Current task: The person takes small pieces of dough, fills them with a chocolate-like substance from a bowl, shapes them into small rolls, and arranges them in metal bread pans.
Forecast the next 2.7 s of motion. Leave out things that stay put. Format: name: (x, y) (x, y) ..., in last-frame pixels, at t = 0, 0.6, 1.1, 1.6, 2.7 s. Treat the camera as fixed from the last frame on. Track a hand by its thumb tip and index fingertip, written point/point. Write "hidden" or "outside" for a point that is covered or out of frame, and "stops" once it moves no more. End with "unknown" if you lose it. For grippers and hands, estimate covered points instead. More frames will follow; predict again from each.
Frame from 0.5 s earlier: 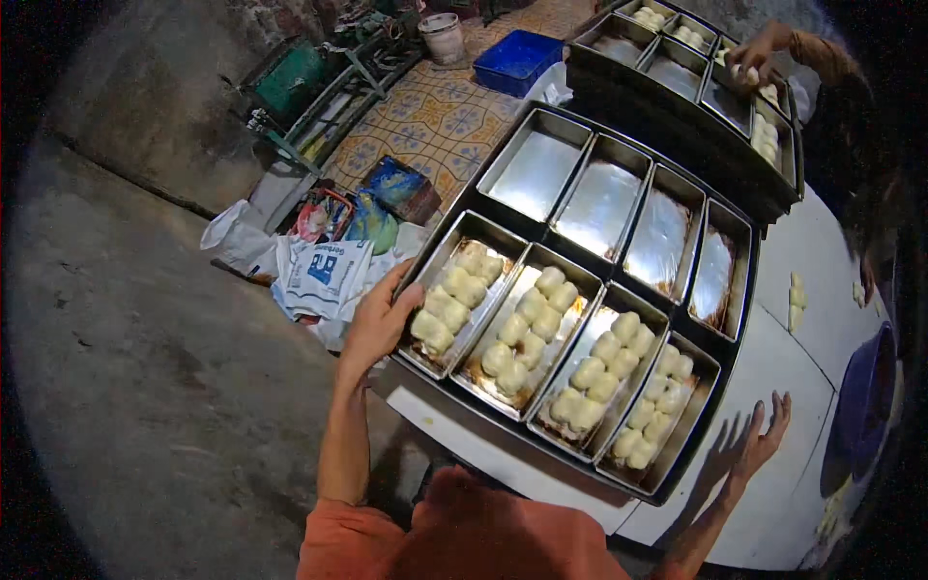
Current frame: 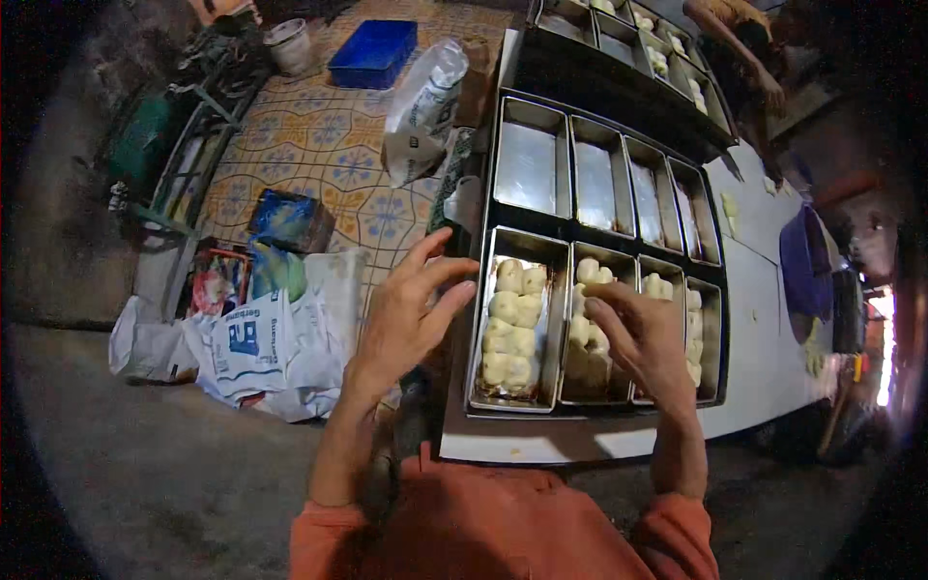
small pale dough roll: (534, 278) (534, 278) (544, 298) (555, 318) hidden
left hand: (466, 292)/(468, 265) (434, 306)/(437, 273) (408, 249)/(423, 228) (491, 302)/(518, 247) (512, 236)/(521, 226)
right hand: (590, 308)/(592, 297) (529, 277)/(542, 273) (513, 297)/(531, 287) (551, 333)/(579, 320) (501, 288)/(522, 287)

